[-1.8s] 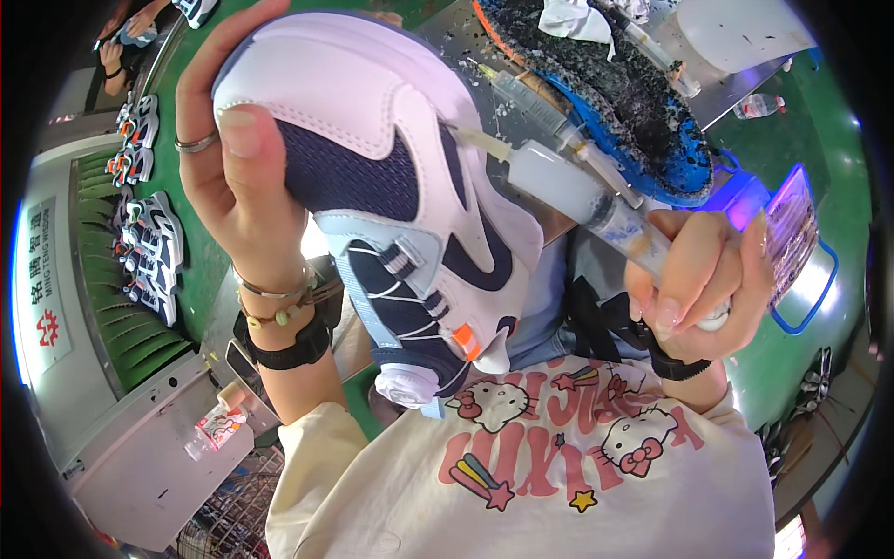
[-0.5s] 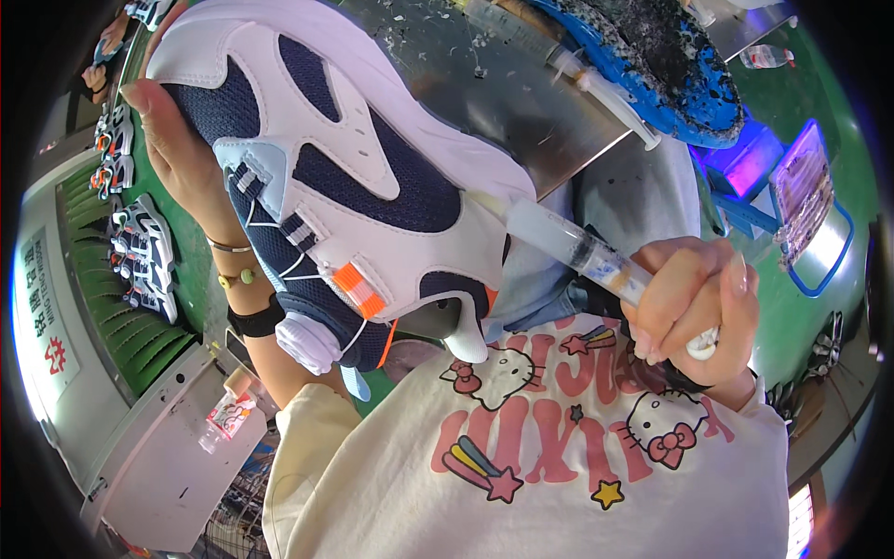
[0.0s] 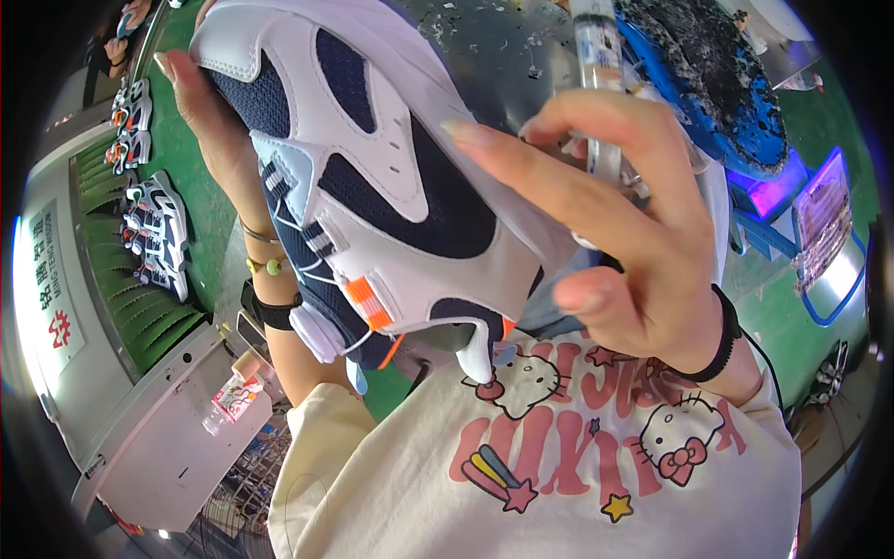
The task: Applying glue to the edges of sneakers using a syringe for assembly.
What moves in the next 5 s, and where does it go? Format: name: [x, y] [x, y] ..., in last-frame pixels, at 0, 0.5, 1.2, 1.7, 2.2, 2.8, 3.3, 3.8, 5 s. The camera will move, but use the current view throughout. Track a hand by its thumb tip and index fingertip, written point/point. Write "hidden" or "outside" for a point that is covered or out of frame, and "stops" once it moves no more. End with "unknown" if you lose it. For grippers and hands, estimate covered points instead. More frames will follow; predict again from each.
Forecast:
white and navy sneaker: [370, 189] [376, 201] hidden hidden hidden hidden hidden hidden [501, 275]
glue syringe: [601, 98] [616, 81] [712, 299] [631, 347] [628, 346] [657, 366] [679, 378] [697, 363] [712, 321]
left hand: [161, 85]/[218, 26] [173, 135]/[229, 63] unknown
right hand: [572, 325]/[514, 154] [564, 334]/[533, 193] [849, 410]/[769, 372] [790, 449]/[664, 468] [764, 442]/[656, 454] [766, 440]/[678, 458] [766, 441]/[696, 458] [779, 421]/[713, 442] [749, 373]/[809, 332]

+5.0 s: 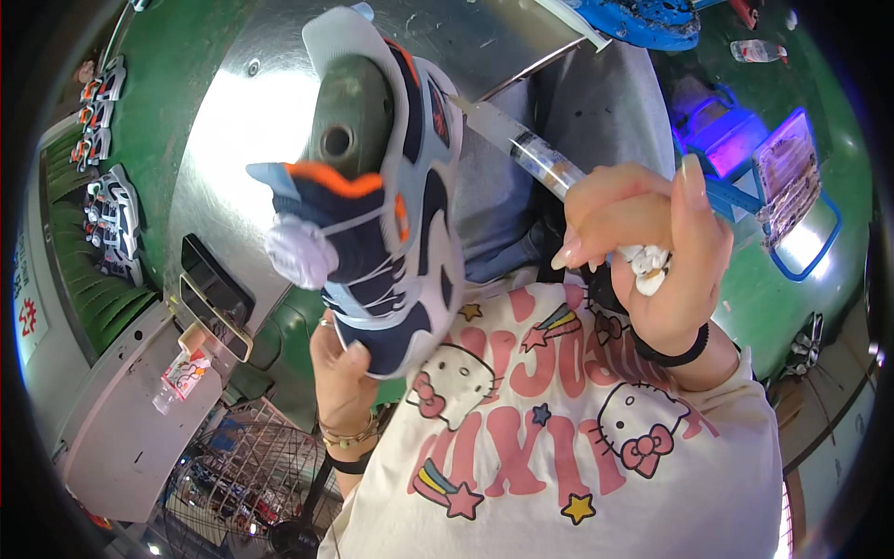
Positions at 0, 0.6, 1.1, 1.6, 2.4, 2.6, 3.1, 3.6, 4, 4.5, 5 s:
white and navy sneaker: [380, 203] [402, 202] [429, 189] [453, 157] [479, 51] outside outside [128, 170] [124, 177] stops
glue syringe: [538, 158] [568, 205] [642, 270] [730, 287] [775, 194] [762, 159] [777, 148] [770, 32] outside [751, 7] [765, 25]
left hand: [356, 345]/[357, 288] [442, 367]/[455, 268] [493, 342]/[518, 255] [570, 285]/[599, 189] [623, 58]/[627, 2] outside outside [133, 169]/[136, 163] unknown
right hand: [645, 244]/[699, 139] [695, 325]/[765, 195] [709, 383]/[821, 311] [784, 420]/[838, 383] [835, 383]/[797, 351] [824, 413]/[770, 378] [851, 397]/[753, 331] [819, 106]/[763, 74] unknown

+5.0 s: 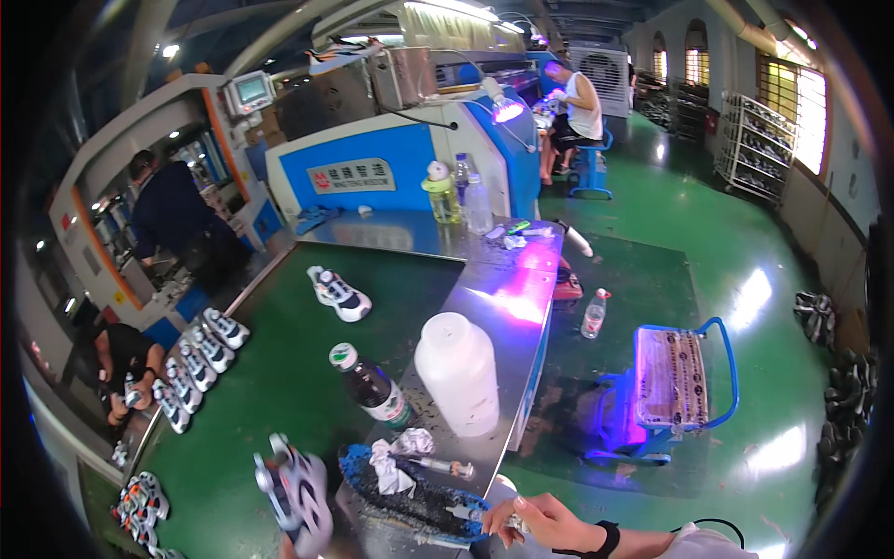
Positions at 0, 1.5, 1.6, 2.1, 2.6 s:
glue syringe: [489, 517] [465, 536] [459, 541] outside outside
white and navy sneaker: [298, 496] outside outside outside outside
left hand: [274, 519]/[285, 515] outside/[313, 539] outside/[298, 535] [253, 553]/[255, 520] [236, 539]/[250, 511]
right hand: [518, 500]/[500, 534] [499, 529]/[537, 522] [492, 530]/[527, 523] [444, 549]/[456, 558] [460, 549]/outside

